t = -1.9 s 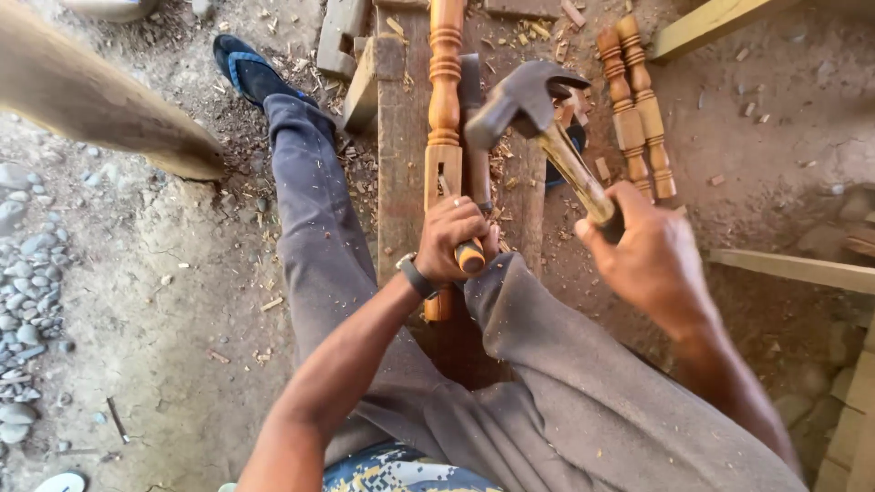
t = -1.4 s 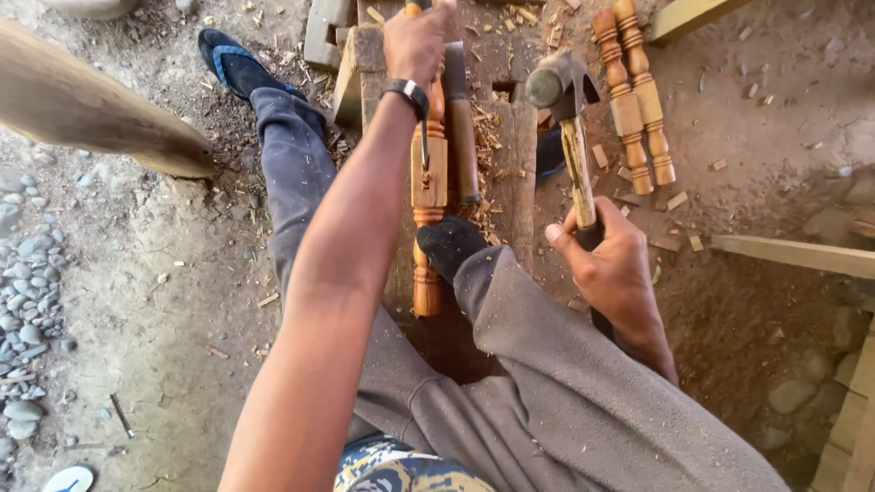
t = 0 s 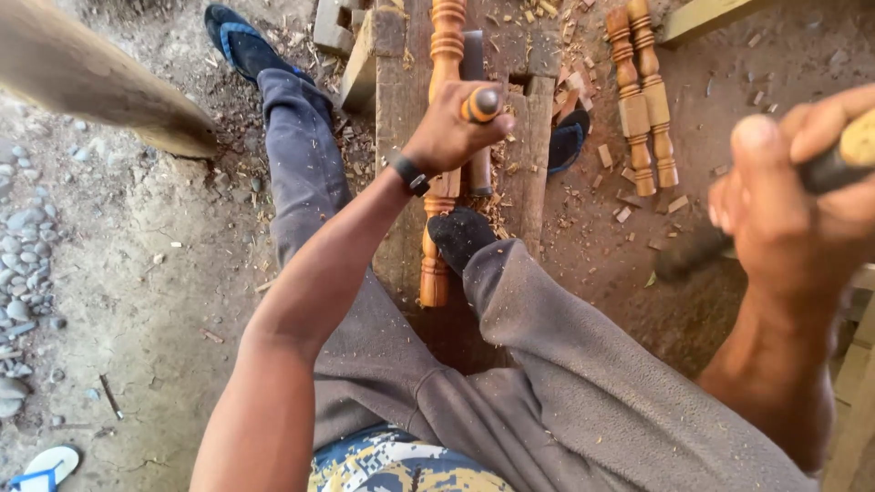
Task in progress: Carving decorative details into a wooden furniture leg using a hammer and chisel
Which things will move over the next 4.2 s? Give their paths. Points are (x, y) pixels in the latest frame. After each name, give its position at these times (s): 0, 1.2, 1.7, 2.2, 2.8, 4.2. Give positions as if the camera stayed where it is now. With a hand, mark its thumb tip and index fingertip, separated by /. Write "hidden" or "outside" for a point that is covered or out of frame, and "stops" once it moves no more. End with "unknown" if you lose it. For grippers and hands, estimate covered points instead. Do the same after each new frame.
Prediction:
claw hammer with wooden handle: (820, 171) (584, 167) (593, 171) (588, 174) (596, 178) (564, 176)
narrow chisel with orange and black handle: (468, 120) (434, 73) (445, 89) (440, 94) (482, 156) (461, 147)
left hand: (510, 119)/(487, 124) outside/(440, 13) (475, 12)/(466, 29) (481, 72)/(463, 67) (517, 152)/(503, 152) (502, 174)/(496, 163)
right hand: (743, 140)/(775, 146) (561, 235)/(576, 244) (567, 236)/(582, 241) (563, 240)/(579, 242) (572, 237)/(589, 244) (598, 236)/(608, 216)

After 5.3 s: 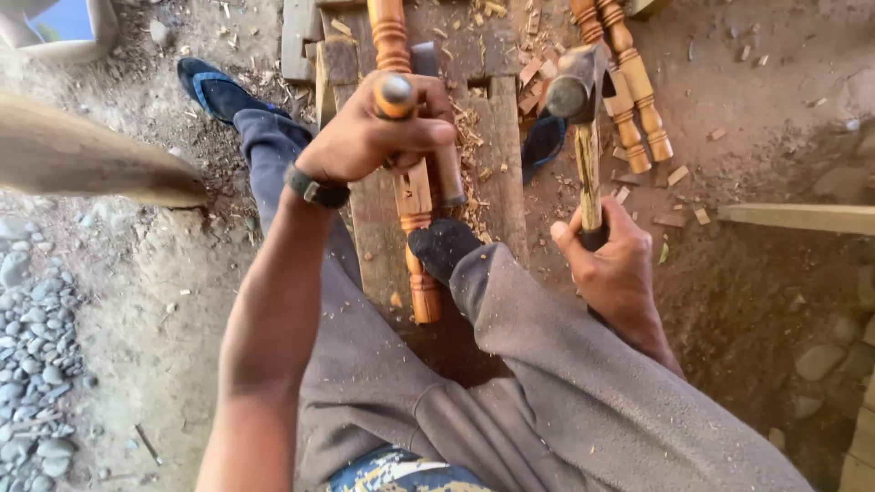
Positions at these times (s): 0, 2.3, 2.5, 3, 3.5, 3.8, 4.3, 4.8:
claw hammer with wooden handle: (588, 161) (810, 167) (561, 123) (561, 153) (555, 163) (582, 175) (516, 184) (531, 181)
narrow chisel with orange and black handle: (399, 116) (431, 149) (424, 159) (419, 132) (415, 106) (443, 246) hidden hidden
left hand: (438, 128)/(433, 128) (475, 150)/(447, 158) (461, 168)/(444, 172) (479, 172)/(460, 166) (434, 76)/(432, 88) (477, 284)/(480, 279) (466, 190)/(447, 183) (471, 181)/(457, 176)
right hand: (559, 227)/(574, 231) (756, 146)/(762, 148) (596, 184)/(610, 179) (607, 196)/(618, 197) (557, 230)/(572, 231) (566, 233)/(589, 245) (574, 225)/(574, 199) (576, 233)/(583, 215)

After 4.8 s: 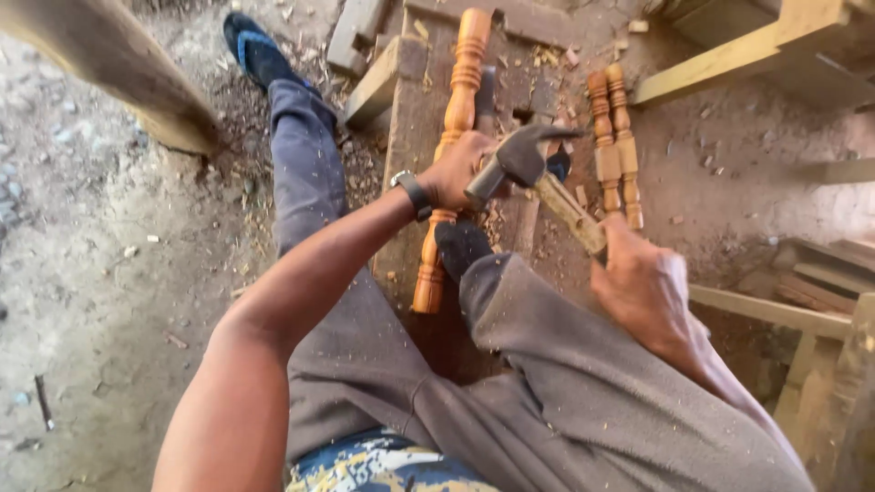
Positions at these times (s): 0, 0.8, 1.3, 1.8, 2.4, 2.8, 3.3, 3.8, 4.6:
claw hammer with wooden handle: (563, 202) (573, 210) (555, 190) (552, 207) (575, 195) (573, 204) (589, 198) (621, 191) (576, 225)
narrow chisel with orange and black handle: hidden (454, 242) (489, 173) (484, 196) (480, 221) (458, 231) (466, 218) (430, 251) (376, 300)
turned wooden furniture leg with slot: (450, 153) (450, 153) (450, 153) (450, 153) (450, 153) (450, 153) (450, 153) (460, 160) (466, 169)
left hand: (513, 189)/(500, 183) (455, 311)/(462, 287) (512, 191)/(488, 184) (502, 197)/(494, 188) (500, 232)/(482, 244) (440, 287)/(441, 278) (492, 200)/(465, 202) (416, 298)/(438, 269) (430, 304)/(435, 273)
right hand: (593, 254)/(602, 240) (572, 265)/(584, 257) (595, 243)/(602, 223) (583, 253)/(592, 231) (579, 255)/(592, 250) (577, 258)/(588, 252) (587, 252)/(599, 247) (597, 255)/(612, 258) (578, 286)/(588, 285)

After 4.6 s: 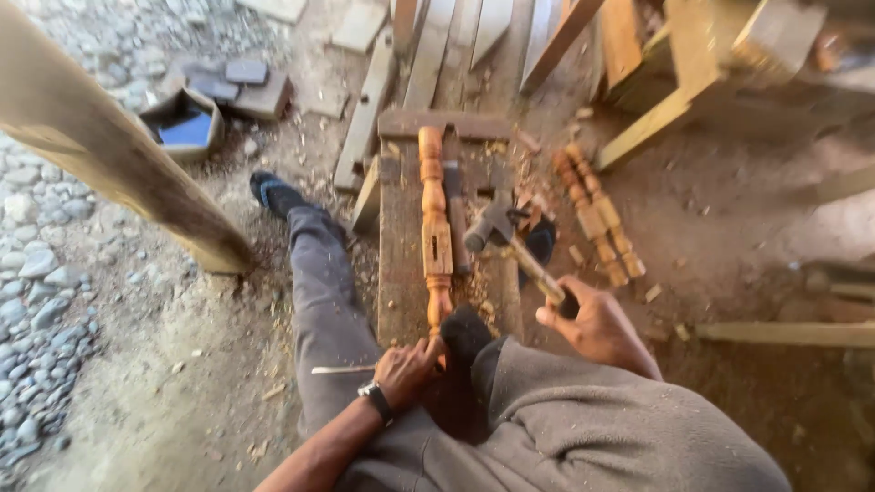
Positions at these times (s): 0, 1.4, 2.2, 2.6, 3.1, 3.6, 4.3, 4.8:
claw hammer with wooden handle: (528, 260) (573, 241) (572, 249) (587, 249) (572, 248) (569, 250) (564, 253) (557, 254)
narrow chisel with orange and black handle: (376, 366) (477, 247) stops
large chisel with round wooden handle: (455, 219) (455, 219) (451, 223) (463, 171) (417, 176) (412, 185) (412, 204) (423, 219)
left hand: (436, 368)/(433, 337) (369, 184)/(364, 161) (456, 246)/(454, 238) (480, 179)/(469, 159) (431, 177)/(397, 143) (430, 183)/(424, 178) (433, 204)/(407, 179) (441, 223)/(433, 221)
right hand: (545, 312)/(555, 310) (564, 287)/(577, 286) (562, 291)/(576, 290) (569, 290)/(584, 289) (560, 291)/(575, 291) stops

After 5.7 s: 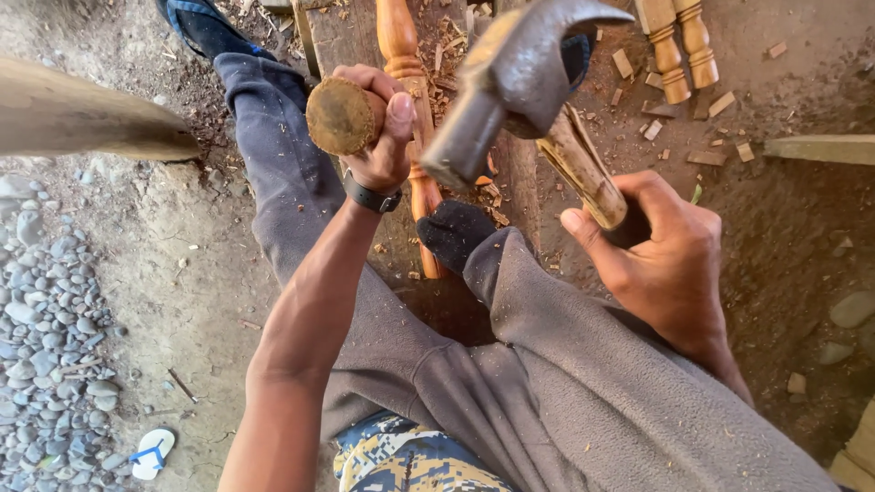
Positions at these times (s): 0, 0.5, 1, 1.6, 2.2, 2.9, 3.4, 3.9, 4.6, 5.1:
claw hammer with wooden handle: (574, 153) (499, 147) (526, 131) (573, 150) (543, 139) (545, 143) (542, 149) (538, 152) (533, 159) (504, 167)
large chisel with round wooden handle: (364, 120) (373, 153) (392, 136) (413, 122) (374, 90) (348, 109) (348, 105) (346, 103) (343, 116) (341, 121)
left hand: (373, 92)/(369, 96) (404, 144)/(396, 151) (411, 115)/(407, 97) (447, 113)/(432, 95) (410, 75)/(404, 91) (387, 89)/(380, 88) (389, 86)/(380, 86) (387, 86)/(378, 80) (388, 98)/(380, 97) (412, 123)/(396, 96)
right hand: (572, 218)/(596, 215) (582, 138)/(583, 153) (604, 131)/(613, 158) (606, 156)/(617, 174) (569, 198)/(582, 202) (573, 198)/(585, 201) (572, 201)/(583, 203) (571, 202)/(582, 206) (571, 209)/(581, 201) (570, 162)/(576, 180)

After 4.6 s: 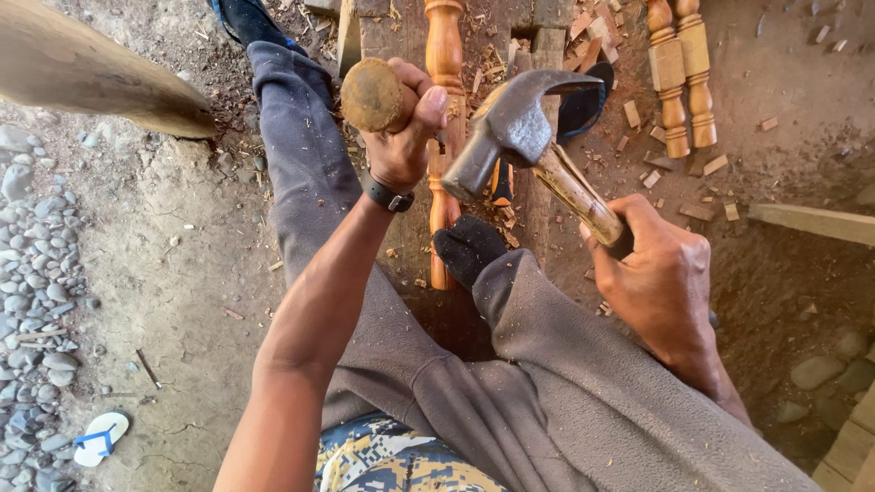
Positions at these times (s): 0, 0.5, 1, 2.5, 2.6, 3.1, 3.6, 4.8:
claw hammer with wooden handle: (565, 180) (544, 181) (538, 158) (566, 168) (564, 168) (562, 169) (550, 172) (555, 182)
large chisel with round wooden handle: (395, 111) (384, 117) hidden (417, 59) (412, 61) (419, 90) (411, 118) (469, 189)
left hand: (442, 101)/(433, 99) (452, 130)/(440, 102) (465, 129)/(454, 115) (457, 40)/(458, 49) (453, 40)/(453, 47) (462, 78)/(452, 82) (482, 119)/(467, 107) (501, 184)/(475, 159)
right hand: (594, 232)/(606, 225) (607, 185)/(612, 202) (619, 182)/(616, 186) (590, 217)/(599, 215) (589, 218)/(599, 214) (590, 219)/(601, 211) (605, 184)/(611, 202) (602, 224)/(604, 214)

